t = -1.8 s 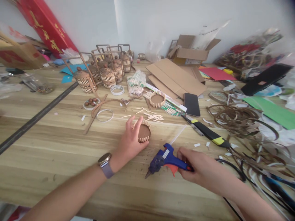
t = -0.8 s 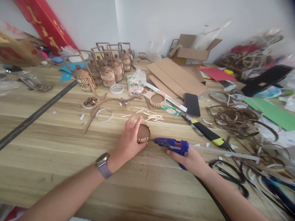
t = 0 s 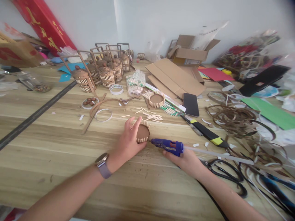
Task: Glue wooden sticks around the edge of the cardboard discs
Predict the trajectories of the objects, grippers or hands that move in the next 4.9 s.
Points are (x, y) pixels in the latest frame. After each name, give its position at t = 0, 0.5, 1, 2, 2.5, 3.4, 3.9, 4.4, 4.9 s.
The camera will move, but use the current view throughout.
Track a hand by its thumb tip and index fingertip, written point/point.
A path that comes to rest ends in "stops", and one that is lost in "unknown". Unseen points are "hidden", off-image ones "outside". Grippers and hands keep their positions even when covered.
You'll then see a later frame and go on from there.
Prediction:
blue hot glue gun: (171, 147) (171, 147) (170, 147) (173, 153) (159, 163) stops
small wooden stick: hidden hidden hidden hidden hidden (154, 117) (156, 123) (151, 137) (152, 135)
right hand: (163, 150)/(158, 147) (163, 150)/(158, 146) (163, 151)/(158, 145) (168, 157)/(170, 166) (159, 142)/(171, 151) (156, 120)/(156, 120) (158, 126)/(157, 127) (152, 138)/(150, 139) (155, 135)/(153, 136)

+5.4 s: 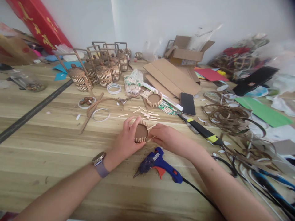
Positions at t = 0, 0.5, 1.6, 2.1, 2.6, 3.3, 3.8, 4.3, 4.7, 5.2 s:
blue hot glue gun: (157, 161) (157, 161) (157, 161) (157, 161) (157, 161) (176, 126) (178, 130) (169, 145) stops
right hand: (154, 138)/(150, 143) (151, 137)/(147, 138) (150, 137)/(145, 141) (148, 137)/(144, 137) (167, 173)/(166, 165) (174, 140)/(171, 138) (169, 140)/(168, 141) (162, 149)/(161, 149) (161, 149)/(159, 149) (160, 148)/(158, 147)

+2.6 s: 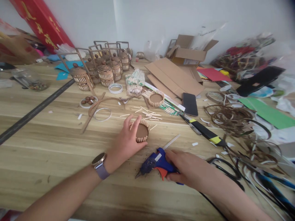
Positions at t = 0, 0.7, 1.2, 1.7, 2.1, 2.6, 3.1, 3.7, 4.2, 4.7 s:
blue hot glue gun: (159, 161) (179, 126) (180, 130) (171, 146) (170, 146) (169, 146) (169, 146) (169, 146) (173, 148) (165, 160)
right hand: (169, 174)/(168, 165) (177, 141)/(173, 139) (172, 141)/(170, 142) (164, 149)/(163, 150) (163, 149)/(161, 149) (162, 149)/(160, 147) (162, 149)/(161, 147) (162, 150)/(160, 146) (169, 149)/(170, 164) (166, 145)/(172, 149)

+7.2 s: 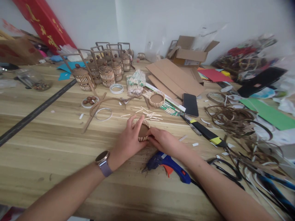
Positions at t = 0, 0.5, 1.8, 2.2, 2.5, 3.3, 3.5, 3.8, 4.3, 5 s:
blue hot glue gun: (165, 160) (165, 160) (180, 131) (174, 141) (171, 143) (169, 143) (169, 143) (169, 143) (173, 139) (165, 155)
right hand: (149, 137)/(148, 139) (150, 139)/(148, 137) (172, 142)/(170, 141) (165, 145)/(162, 144) (163, 147)/(158, 143) (163, 147)/(159, 144) (163, 147)/(159, 144) (163, 148)/(159, 144) (165, 143)/(164, 147) (166, 144)/(175, 150)

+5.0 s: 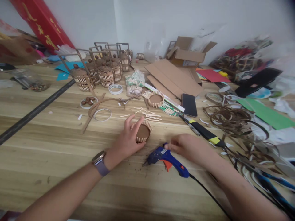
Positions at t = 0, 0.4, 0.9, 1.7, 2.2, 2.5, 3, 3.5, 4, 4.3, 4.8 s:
blue hot glue gun: (165, 156) (165, 156) (165, 156) (165, 156) (165, 156) (165, 156) (165, 156) (165, 156) (164, 154) (175, 138) (179, 142)
small wooden stick: hidden (153, 121) (156, 121) (148, 136) (147, 136) hidden hidden hidden hidden hidden hidden
right hand: (165, 144)/(175, 150) (157, 123)/(156, 124) (161, 122)/(160, 124) (150, 134)/(141, 130) (149, 135)/(140, 131) (149, 134)/(141, 133) (148, 135)/(143, 136) (151, 136)/(149, 135) (175, 165)/(172, 160) (179, 152)/(182, 148) (168, 146)/(168, 147)

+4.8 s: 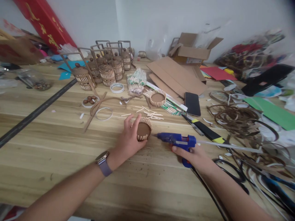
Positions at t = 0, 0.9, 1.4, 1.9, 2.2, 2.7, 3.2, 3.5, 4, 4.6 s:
blue hot glue gun: (181, 142) (172, 145) (171, 146) (171, 145) (175, 143) (167, 160) (165, 156) stops
small wooden stick: hidden hidden hidden hidden hidden hidden (157, 120) (155, 119) (158, 122) (153, 131)
right hand: (170, 146)/(170, 147) (164, 150)/(162, 146) (164, 149)/(162, 147) (164, 150)/(162, 146) (165, 147)/(163, 145) (164, 159)/(172, 170) (164, 124)/(163, 125) (160, 120)/(158, 122) (163, 123)/(161, 125) (158, 128)/(154, 133)

